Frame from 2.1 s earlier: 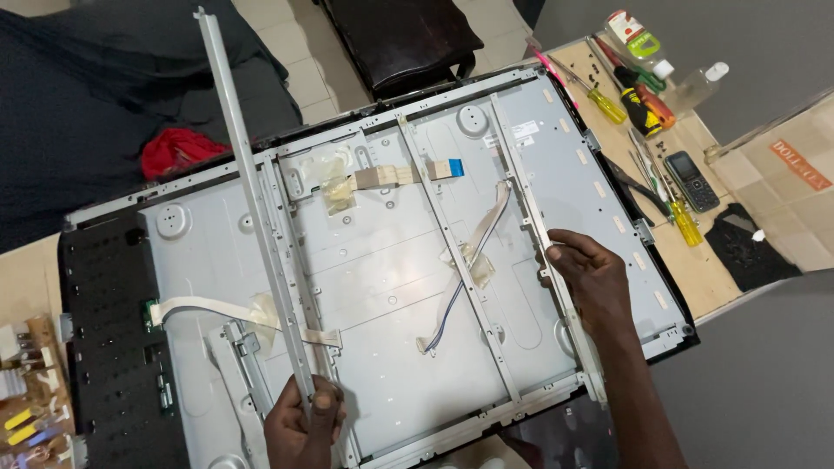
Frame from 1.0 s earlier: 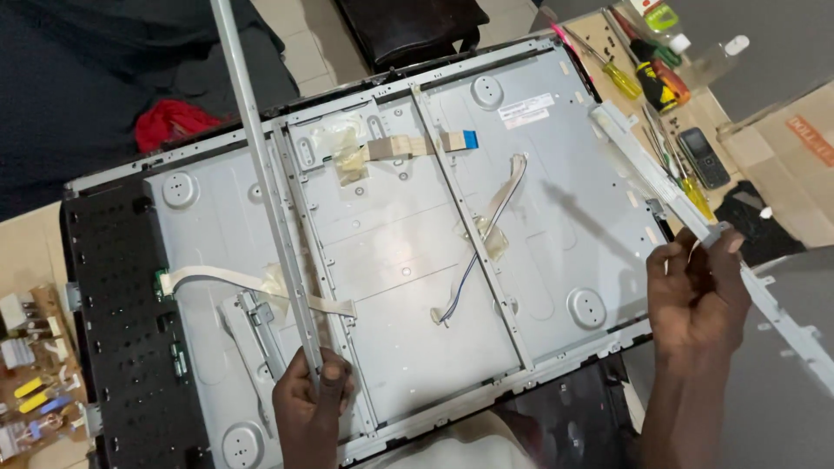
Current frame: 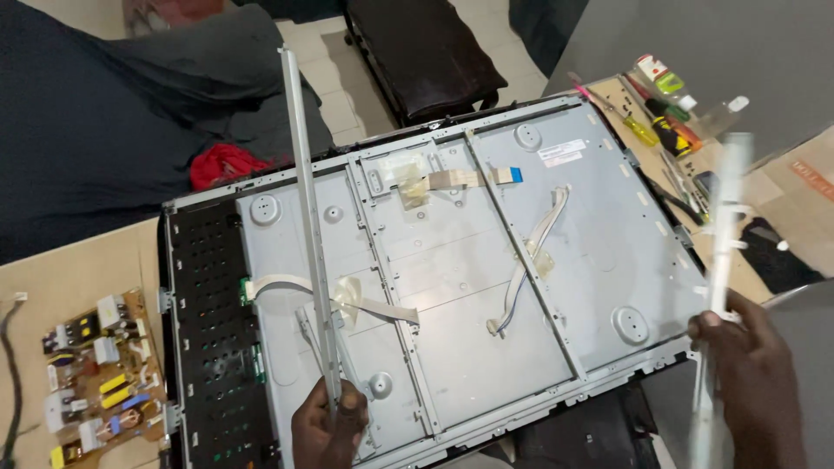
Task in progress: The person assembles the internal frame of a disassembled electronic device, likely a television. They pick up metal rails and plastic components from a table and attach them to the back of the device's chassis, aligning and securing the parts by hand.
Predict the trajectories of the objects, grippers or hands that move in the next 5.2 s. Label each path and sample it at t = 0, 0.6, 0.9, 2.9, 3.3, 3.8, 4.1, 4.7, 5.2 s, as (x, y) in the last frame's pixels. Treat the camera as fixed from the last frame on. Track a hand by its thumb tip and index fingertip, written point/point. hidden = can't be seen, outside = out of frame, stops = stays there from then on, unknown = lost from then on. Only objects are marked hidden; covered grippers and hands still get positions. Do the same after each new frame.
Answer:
long plain metal rail: (313, 241) (344, 216) (346, 244) (329, 302) (337, 298) (341, 296) (340, 289) (350, 280) (350, 280)
metal rail with tabs and tape: (717, 306) (661, 289) (646, 280) (593, 224) (608, 213) (591, 226) (611, 237) (611, 252) (593, 245)
left hand: (354, 388)/(356, 405) (397, 361)/(404, 380) (390, 358)/(400, 379) (379, 381)/(377, 389) (385, 381)/(383, 384) (393, 382)/(369, 378) (394, 388)/(361, 376) (547, 221)/(531, 213) (525, 231)/(540, 223)
right hand: (705, 316)/(708, 299) (656, 275)/(654, 257) (638, 278)/(643, 250) (586, 217)/(581, 206) (605, 199)/(601, 189) (585, 225)/(585, 206) (606, 234)/(610, 216) (607, 251)/(607, 233) (586, 252)/(588, 225)

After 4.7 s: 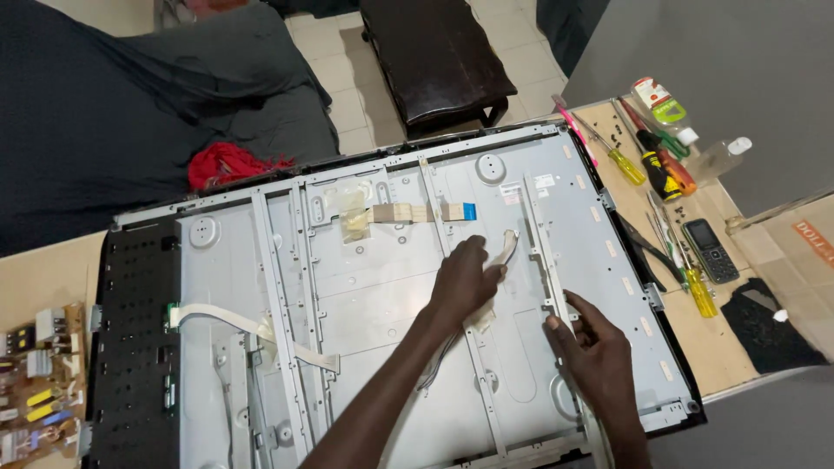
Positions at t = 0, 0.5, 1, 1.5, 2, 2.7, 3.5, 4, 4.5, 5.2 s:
metal rail with tabs and tape: (560, 319) (539, 310) (498, 295) (483, 281) (481, 282) (479, 279) (479, 278) (479, 277) (482, 275) (501, 285)
left hand: (500, 271)/(484, 261) (472, 282)/(489, 275) (459, 256)/(461, 232) (474, 240)/(468, 215) (470, 238)/(467, 213) (472, 241)/(466, 216) (471, 240)/(468, 214) (471, 241)/(466, 215) (474, 243)/(468, 215) (346, 205)/(389, 186)
right hand: (552, 320)/(562, 294) (528, 318)/(538, 285) (484, 296)/(496, 275) (478, 280)/(485, 262) (479, 282)/(487, 259) (478, 283)/(487, 257) (480, 277)/(488, 255) (479, 278)/(487, 254) (479, 280)/(488, 256) (539, 325)/(525, 284)

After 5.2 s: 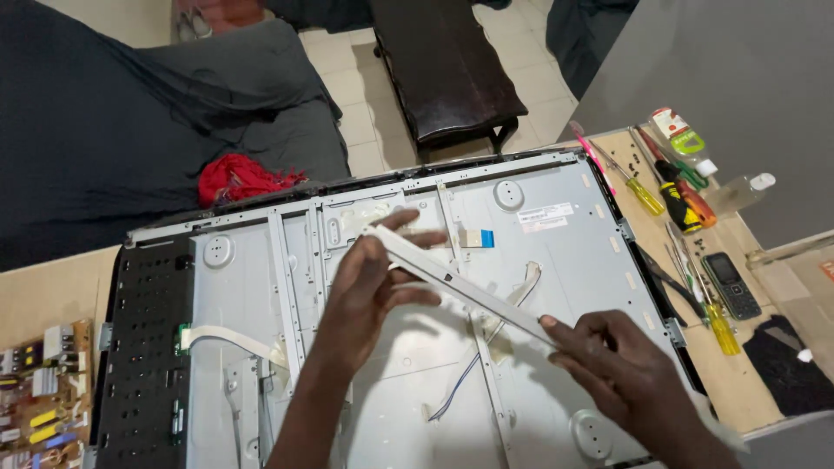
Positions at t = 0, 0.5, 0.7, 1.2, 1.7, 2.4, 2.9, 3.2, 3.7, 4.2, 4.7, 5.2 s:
metal rail with tabs and tape: (528, 323) (518, 285) (516, 296) (504, 309) (502, 299) (496, 307) (496, 311) (498, 312) (499, 314) (502, 316) (502, 320) (505, 323)
left hand: (376, 242)/(414, 218) (483, 405)/(481, 389) outside/(532, 414) (432, 224)/(438, 210) (455, 198)/(448, 172) (472, 200)/(462, 170) (470, 200)/(461, 172) (474, 200)/(461, 172) (472, 202)/(462, 172) (474, 205)/(461, 176) (473, 205)/(462, 174) (394, 248)/(391, 204)
right hand: (562, 362)/(550, 321) (515, 286)/(526, 255) (513, 302)/(517, 270) (510, 337)/(512, 305) (504, 333)/(513, 304) (587, 393)/(581, 378) outside/(554, 464) outside/(553, 466) outside/(553, 459) outside/(554, 460) (540, 466)/(555, 463) (538, 466)/(555, 441)

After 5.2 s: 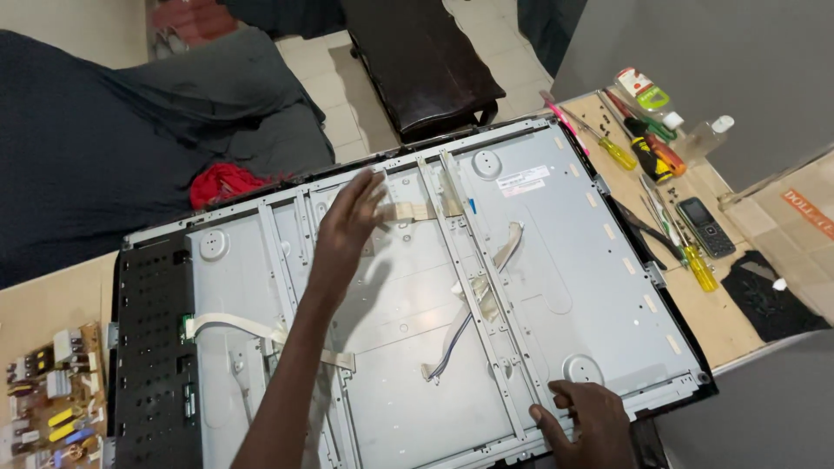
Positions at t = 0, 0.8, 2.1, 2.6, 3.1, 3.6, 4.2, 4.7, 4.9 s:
long plain metal rail: (288, 317) (288, 317) (288, 317) (288, 317) (288, 317) (278, 344) (284, 329) (424, 305) (453, 297)
metal rail with tabs and tape: (493, 280) (510, 274) (496, 275) stops
left hand: (373, 205)/(369, 170) (170, 430)/(220, 374) (126, 465)/(191, 406) (147, 462)/(208, 406) outside/(179, 422) outside/(178, 422) (194, 418)/(227, 391) (353, 351)/(365, 337) (372, 311)/(379, 295)
right hand: (536, 410)/(550, 387) (549, 401)/(567, 390) (531, 428)/(543, 411) outside outside/(324, 445) (309, 433)/(331, 424) (327, 447)/(352, 417) (449, 414)/(472, 385) (475, 408)/(501, 383)

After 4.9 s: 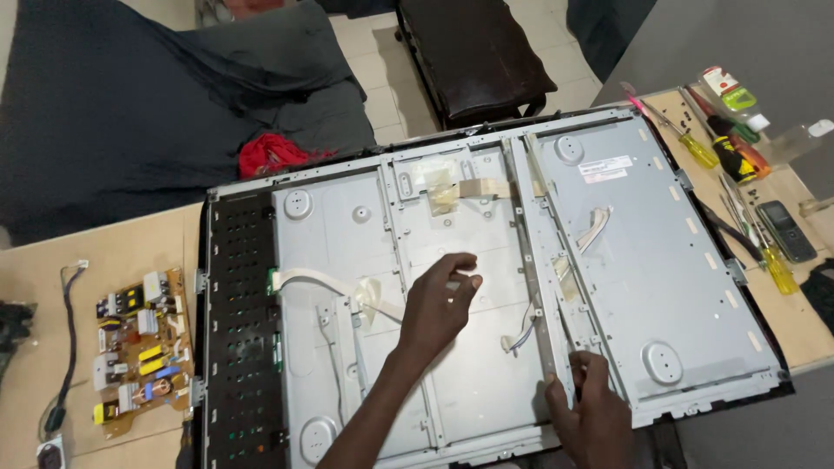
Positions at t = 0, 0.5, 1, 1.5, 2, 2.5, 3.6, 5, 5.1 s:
long plain metal rail: (541, 274) (525, 266) (503, 263) (499, 258) (505, 261) (502, 274) (500, 262) stops
left hand: (479, 276)/(476, 264) (487, 215)/(471, 186) (490, 219)/(471, 187) (489, 216)/(472, 185) (480, 213)/(461, 187) (489, 233)/(481, 233) (483, 225)/(479, 218) (498, 223)/(500, 219) (495, 223)/(499, 221)
right hand: (552, 384)/(576, 363) (546, 373)/(560, 334) (515, 365)/(529, 332) (511, 364)/(520, 330) (527, 348)/(517, 329) (525, 347)/(516, 357) (550, 372)/(543, 365) (549, 383)/(553, 373) (549, 383)/(551, 369)

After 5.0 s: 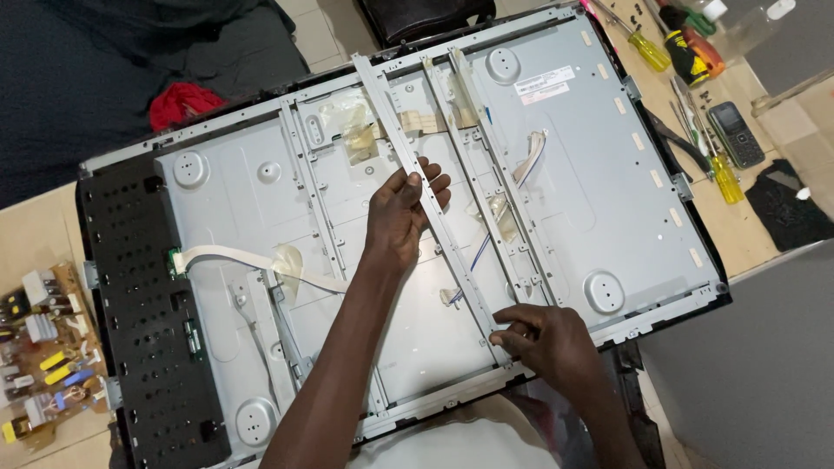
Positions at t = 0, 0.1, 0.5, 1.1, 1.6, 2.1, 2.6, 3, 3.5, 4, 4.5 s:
long plain metal rail: (430, 211) (430, 213) (432, 214) (378, 195) (227, 265) (240, 237) (197, 266) (209, 290) (317, 282) (327, 279) (279, 272)
metal rail with small tabs: (330, 248) (330, 248) (330, 248) (330, 248) (333, 252) (340, 256) (348, 255) (403, 200) (439, 215) (448, 212) (453, 204)
left hand: (418, 171)/(427, 163) (419, 170)/(427, 166) (419, 173)/(427, 167) (356, 151)/(368, 139) (197, 229)/(210, 201) (210, 201)/(225, 177) (158, 240)/(186, 210) (173, 257)/(195, 232) (289, 218)/(306, 211) (303, 216)/(318, 215) (267, 211)/(260, 212)
right hand: (492, 336)/(497, 324) (492, 337)/(495, 321) (497, 335)/(499, 326) (485, 323)/(474, 329) (369, 382)/(379, 355) (398, 361)/(408, 339) (391, 352)/(409, 356) (424, 333)/(439, 327) (461, 323)/(476, 319) (468, 315)/(483, 311) (480, 316)/(514, 297)

